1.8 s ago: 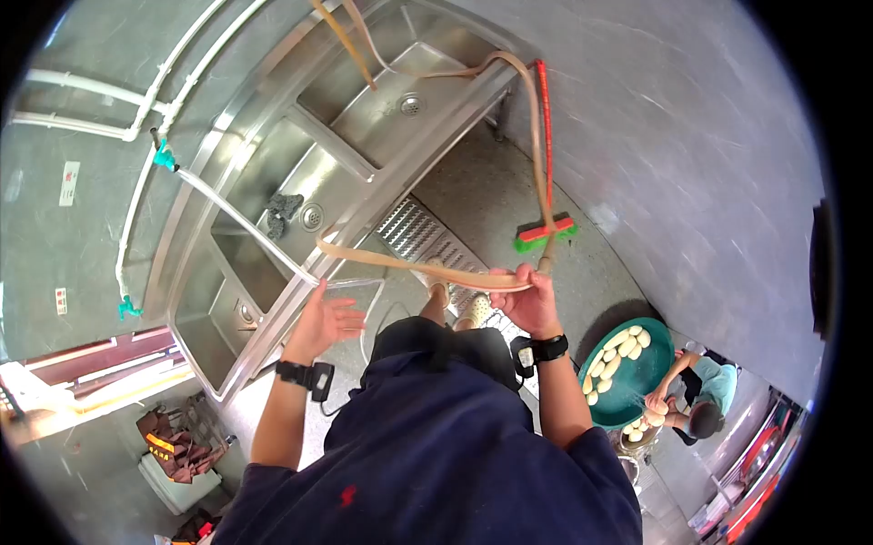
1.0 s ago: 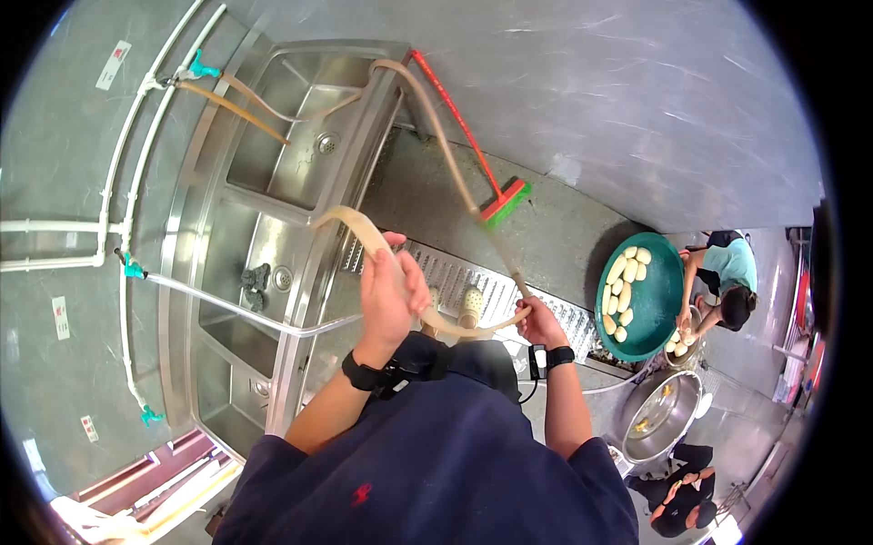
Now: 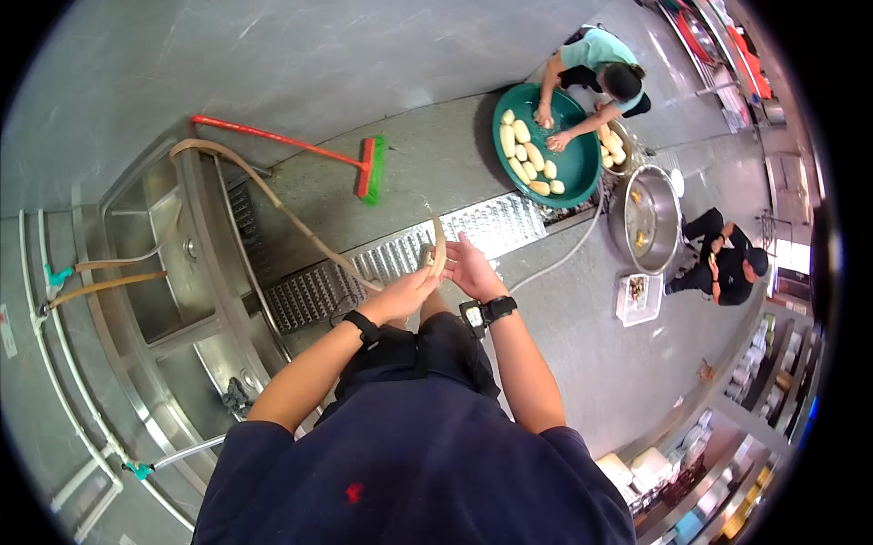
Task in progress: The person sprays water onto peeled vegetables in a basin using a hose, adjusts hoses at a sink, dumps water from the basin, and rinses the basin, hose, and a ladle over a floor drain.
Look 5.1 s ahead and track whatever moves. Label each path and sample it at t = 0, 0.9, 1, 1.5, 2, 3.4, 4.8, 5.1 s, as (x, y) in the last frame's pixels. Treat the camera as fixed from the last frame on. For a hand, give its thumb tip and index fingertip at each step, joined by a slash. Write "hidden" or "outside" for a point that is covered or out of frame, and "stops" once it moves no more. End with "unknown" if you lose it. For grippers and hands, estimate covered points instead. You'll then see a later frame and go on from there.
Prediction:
tan rubber hose: (314, 238) (424, 183) (419, 178) (425, 176) (463, 194) (532, 205) stops
clear plastic hose: (539, 274) (539, 274) (539, 274) (539, 274) (539, 274) (539, 274) (490, 348) (491, 354)
left hand: (436, 277)/(438, 276) (509, 245)/(502, 243) (512, 233)/(507, 231) (483, 224)/(479, 223) (513, 227)/(512, 221) (522, 210)/(516, 221) stops
right hand: (462, 234)/(438, 242) (543, 215)/(538, 219) (547, 206)/(541, 209) (524, 205)/(520, 207) (524, 215)/(518, 216) (527, 289)/(520, 291) (489, 318)/(488, 320) (482, 338)/(479, 338)

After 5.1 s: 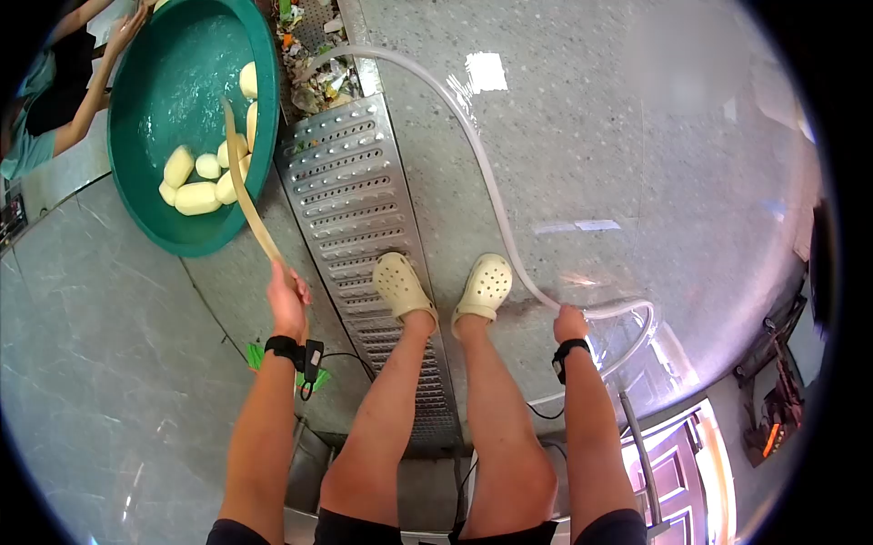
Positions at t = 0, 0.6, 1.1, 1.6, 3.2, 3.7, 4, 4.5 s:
tan rubber hose: (259, 229) (262, 249) (252, 351) (319, 305) stops
clear plastic hose: (600, 312) (590, 258) stops
left hand: (271, 262)/(294, 277) (278, 283)/(301, 296) (249, 273)/(268, 279) (253, 344)/(261, 334) outside outside outside outside
right hand: (564, 313)/(563, 314) (418, 264)/(430, 259) (458, 334)/(473, 327) (425, 353)/(438, 341) outside/(269, 544) outside outside (310, 513)/(318, 504)

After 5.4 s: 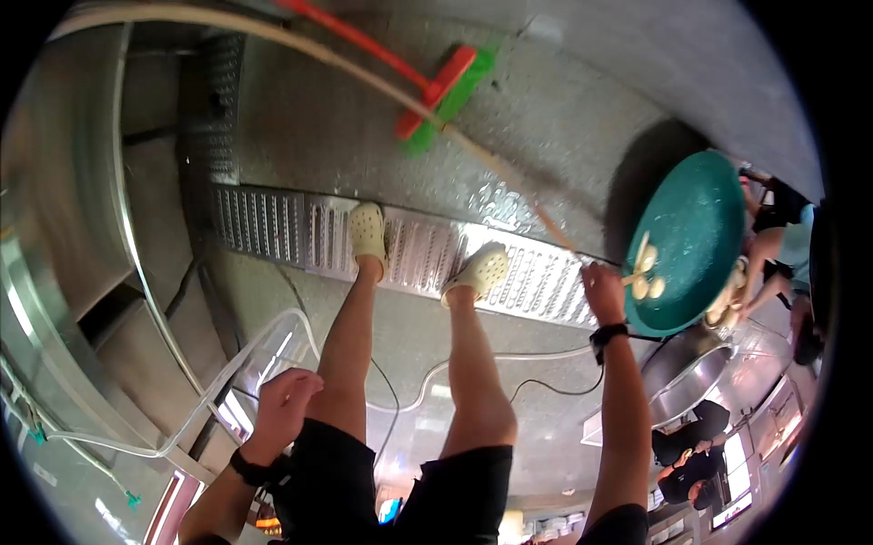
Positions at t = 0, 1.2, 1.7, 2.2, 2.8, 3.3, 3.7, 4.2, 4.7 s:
tan rubber hose: (436, 123) hidden hidden (39, 318) hidden hidden hidden hidden hidden
clear plastic hose: (416, 402) (416, 402) (416, 402) (416, 402) (416, 402) (416, 402) (416, 402) (416, 402) (395, 394)

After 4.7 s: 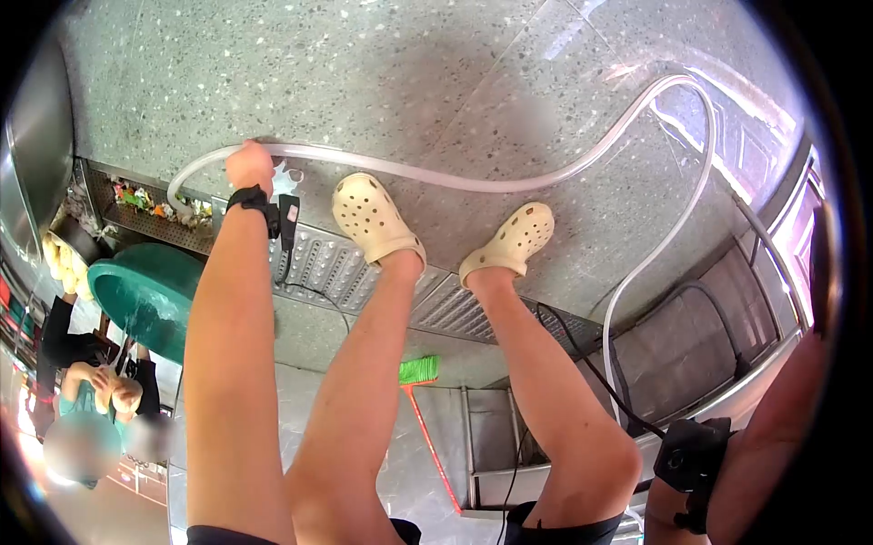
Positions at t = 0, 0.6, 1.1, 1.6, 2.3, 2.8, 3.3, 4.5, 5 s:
clear plastic hose: (655, 89) (730, 118) (809, 299) hidden hidden hidden hidden hidden hidden
left hand: (249, 136)/(261, 147) (148, 225)/(149, 212) unknown
right hand: (479, 244)/(488, 229) (671, 467)/(699, 431) unknown

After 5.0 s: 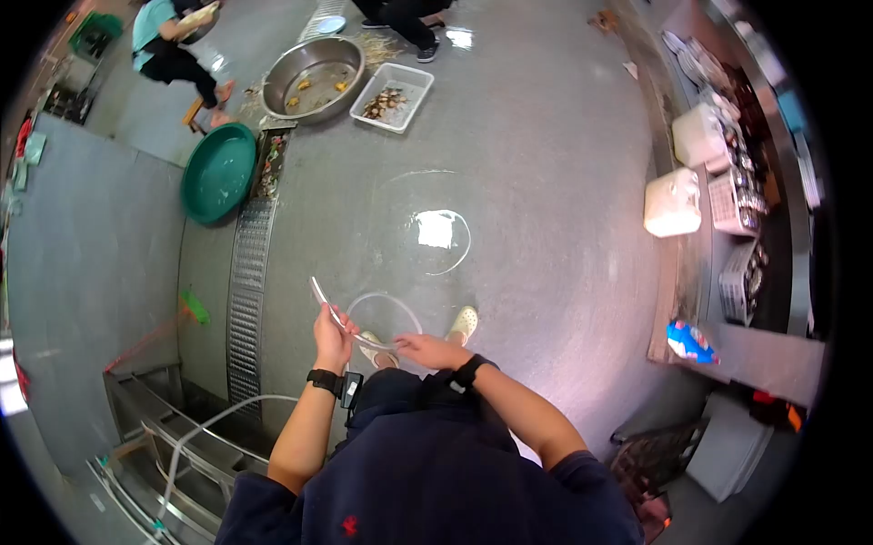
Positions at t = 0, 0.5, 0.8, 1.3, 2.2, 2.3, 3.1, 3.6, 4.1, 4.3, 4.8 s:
clear plastic hose: (385, 294) (322, 295) (291, 256) (303, 210) (424, 215) (402, 282) (557, 175) (614, 107) (602, 87) (604, 55) (592, 52)
left hand: (330, 308)/(341, 309) (257, 272)/(266, 261) (225, 232)/(232, 224) (255, 203)/(268, 205) (413, 196)/(410, 208) (447, 190)/(439, 200) (561, 137)/(560, 140) (611, 68)/(605, 78) (600, 68)/(599, 67) (607, 61)/(606, 62) (591, 53)/(590, 54)
right hand: (403, 351)/(398, 343) (480, 267)/(476, 261) (502, 263)/(504, 263) (521, 251)/(522, 258) (559, 302)/(555, 307) (576, 314)/(571, 319) (638, 294)/(632, 299) (666, 243)/(659, 249) (687, 176)/(684, 181) (694, 133)/(691, 138) (685, 107)/(684, 113)

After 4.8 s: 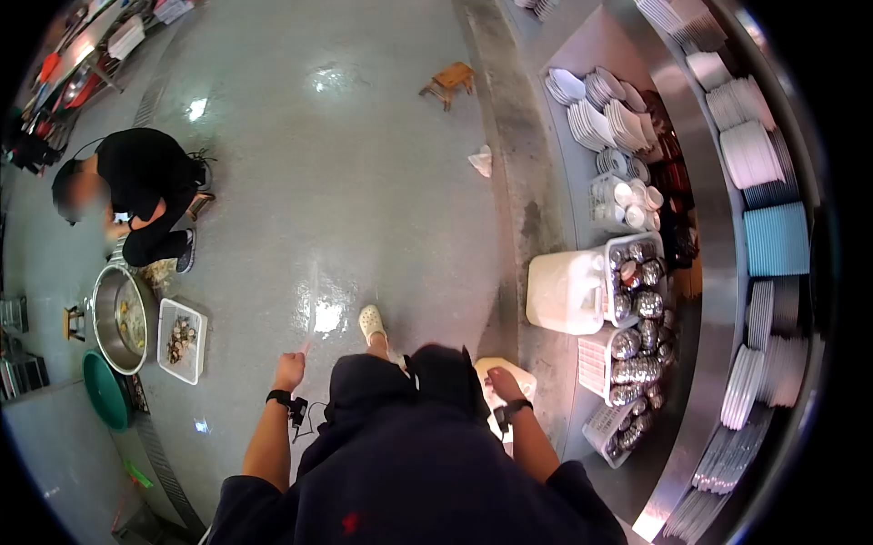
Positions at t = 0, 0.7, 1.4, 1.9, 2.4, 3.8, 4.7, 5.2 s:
clear plastic hose: (306, 347) (234, 449) (237, 518) (239, 524) (211, 517) (230, 423) (221, 443) (219, 413)
white plastic basket with scraps: (181, 341) (181, 341) (181, 341) (181, 341) (181, 341) (187, 338) (207, 307) (255, 255)
left hand: (301, 357)/(302, 353) (322, 371)/(324, 375) (314, 468)/(324, 464) (285, 476)/(293, 471) (245, 476)/(255, 472) (233, 426)/(235, 424) (236, 404)/(247, 401) (245, 329)/(253, 330)
right hand: (490, 372)/(487, 376) (489, 303)/(489, 308) (365, 276)/(372, 275) (311, 312)/(318, 308) (243, 335)/(250, 329) (201, 306)/(203, 303) (256, 283)/(259, 277) (304, 258)/(307, 259)

